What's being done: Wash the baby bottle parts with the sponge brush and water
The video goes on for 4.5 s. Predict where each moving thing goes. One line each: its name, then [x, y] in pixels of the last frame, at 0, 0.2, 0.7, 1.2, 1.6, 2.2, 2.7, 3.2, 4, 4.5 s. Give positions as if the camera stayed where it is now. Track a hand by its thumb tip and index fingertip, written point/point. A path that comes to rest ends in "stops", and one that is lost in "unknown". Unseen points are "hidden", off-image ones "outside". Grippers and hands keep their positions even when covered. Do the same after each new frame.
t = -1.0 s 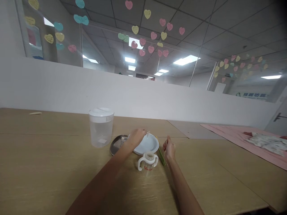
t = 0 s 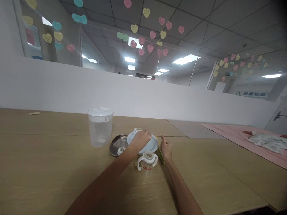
bottle straw with white weight and round disc: [142, 130] [143, 130] [143, 128] [145, 131] [147, 133] [146, 130] [141, 122] [143, 137] [144, 131] [155, 140]
thin wire straw brush: [157, 137] hidden hidden hidden [160, 137] [160, 137] [156, 141] [154, 144] hidden hidden
left hand: [146, 137]/[147, 137] [146, 137]/[148, 138] [148, 137]/[150, 137] [150, 141]/[153, 140] [147, 137]/[151, 137] [143, 132]/[147, 132] [143, 124]/[145, 123] [143, 137]/[144, 138] [145, 131]/[146, 134] [155, 138]/[157, 143]
right hand: [162, 136]/[164, 147] [162, 136]/[163, 146] [161, 136]/[160, 146] [159, 136]/[158, 147] [164, 136]/[165, 146] [168, 135]/[166, 145] [183, 140]/[180, 147] [171, 142]/[167, 149] unknown

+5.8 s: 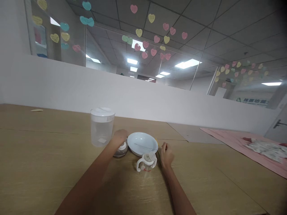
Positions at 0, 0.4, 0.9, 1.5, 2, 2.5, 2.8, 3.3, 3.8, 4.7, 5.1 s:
bottle nipple with white screw collar: hidden [152, 140] [157, 145] [165, 143] [164, 151] [156, 151] [152, 151] [153, 153] [150, 154] stops
right hand: [165, 143]/[162, 147] [153, 146]/[160, 138] [156, 148]/[157, 140] [160, 142]/[166, 138] [162, 150]/[164, 146] [154, 151]/[155, 148] [151, 153]/[150, 148] [150, 154]/[151, 148] [149, 155]/[153, 146] [147, 155]/[148, 149] [152, 156]/[154, 145]

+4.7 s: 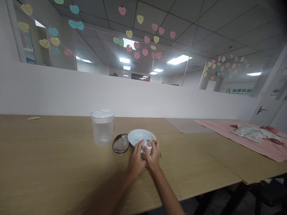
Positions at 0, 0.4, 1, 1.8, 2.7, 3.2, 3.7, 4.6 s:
right hand: [146, 147]/[147, 142] [151, 147]/[152, 139] [149, 147]/[154, 139] [148, 151]/[148, 145] unknown

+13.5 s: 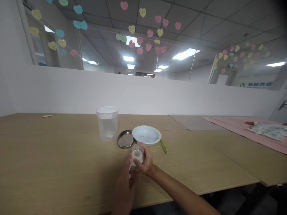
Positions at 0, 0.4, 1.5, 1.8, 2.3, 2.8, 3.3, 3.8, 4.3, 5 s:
clear dome bottle cap: [138, 151] [138, 151] [140, 151] [141, 153] [153, 139] [150, 136] [147, 137] [149, 137] [146, 135] [146, 135]
right hand: [135, 161]/[138, 144] [135, 161]/[137, 144] [136, 159]/[138, 144] [137, 161]/[142, 145] [147, 144]/[157, 133] [149, 141]/[145, 132] [146, 141]/[143, 138] [147, 138]/[144, 141] [137, 164]/[137, 152] [138, 161]/[137, 154]

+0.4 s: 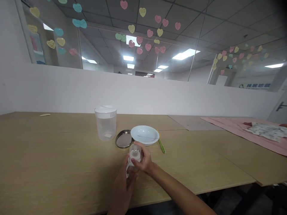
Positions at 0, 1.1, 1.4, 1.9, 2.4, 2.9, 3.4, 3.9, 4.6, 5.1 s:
clear dome bottle cap: [135, 151] [137, 151] [138, 153] [150, 139] [148, 136] [145, 137] [146, 137] [144, 135] stops
right hand: [132, 161]/[135, 144] [133, 160]/[135, 144] [134, 161]/[140, 146] [145, 145]/[155, 134] [147, 141]/[143, 133] [144, 141]/[141, 138] [145, 138]/[142, 141] [134, 164]/[134, 152] [135, 161]/[135, 155] [133, 166]/[134, 157]

